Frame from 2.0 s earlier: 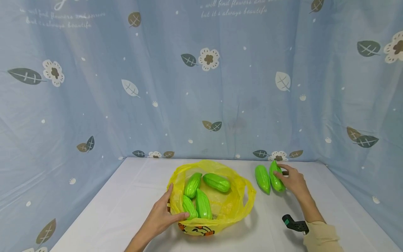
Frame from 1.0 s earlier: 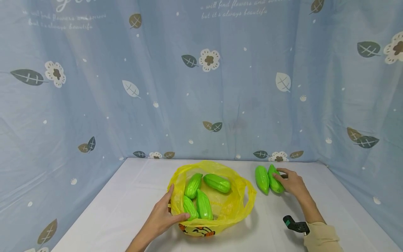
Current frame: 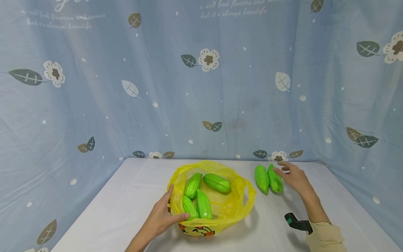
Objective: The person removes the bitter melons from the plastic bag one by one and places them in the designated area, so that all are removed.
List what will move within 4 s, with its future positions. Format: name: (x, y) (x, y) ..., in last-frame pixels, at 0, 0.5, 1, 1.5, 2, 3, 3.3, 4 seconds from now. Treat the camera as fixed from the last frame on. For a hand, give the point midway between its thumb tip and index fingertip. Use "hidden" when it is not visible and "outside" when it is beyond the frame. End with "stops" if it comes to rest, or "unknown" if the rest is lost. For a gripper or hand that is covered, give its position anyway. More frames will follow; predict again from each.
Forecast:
right hand: (277, 168) (274, 163) (269, 160) (261, 162) (249, 168) (224, 177) (217, 177) (205, 186)

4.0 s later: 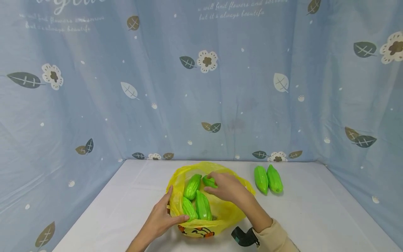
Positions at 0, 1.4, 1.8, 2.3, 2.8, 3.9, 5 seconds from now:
green bitter melon: (203, 206) (203, 206) (204, 209) (204, 209) (205, 209) (211, 202) (226, 187)
right hand: (204, 188) (196, 200) (196, 202) (196, 203) (196, 203) (204, 195) (220, 179)

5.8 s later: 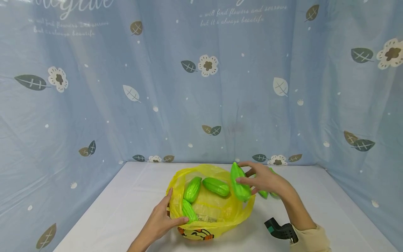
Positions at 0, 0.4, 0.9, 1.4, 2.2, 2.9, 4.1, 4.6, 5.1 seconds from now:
green bitter melon: (241, 183) (248, 183) (257, 181) (267, 186) (274, 184) (281, 182) (287, 179) (288, 180) (288, 183)
right hand: (236, 174) (244, 175) (254, 173) (265, 178) (272, 176) (280, 175) (289, 173) (291, 175) (291, 177)

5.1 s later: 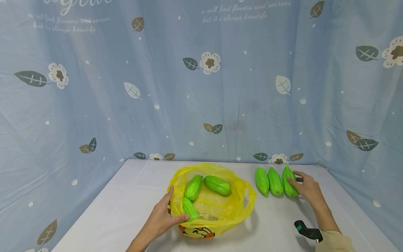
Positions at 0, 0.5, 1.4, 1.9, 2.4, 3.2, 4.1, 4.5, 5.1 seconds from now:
right hand: (292, 176) (291, 177) (291, 178) (291, 176) (290, 172) (281, 168) (257, 174) (250, 176) (237, 180)

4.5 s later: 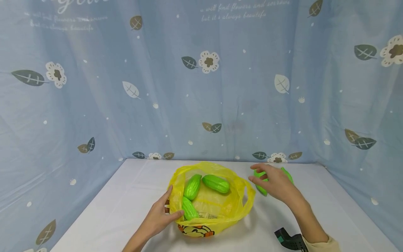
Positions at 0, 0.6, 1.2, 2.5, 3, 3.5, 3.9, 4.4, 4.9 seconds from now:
right hand: (249, 175) (236, 179) (220, 177) (205, 181) (207, 182) (208, 183) (208, 183) (210, 185) (211, 186)

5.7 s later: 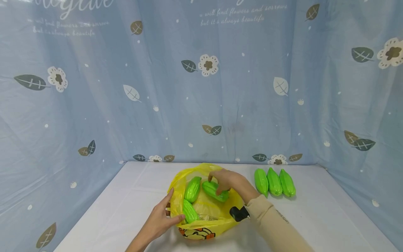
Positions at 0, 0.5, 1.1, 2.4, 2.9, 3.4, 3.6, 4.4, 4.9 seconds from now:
green bitter melon: (215, 191) (216, 189) (220, 184) (239, 173) (253, 176) (258, 183) (261, 188) (270, 201) (270, 205)
right hand: (211, 191) (212, 190) (217, 185) (238, 172) (251, 173) (259, 182) (261, 186) (267, 196) (267, 200)

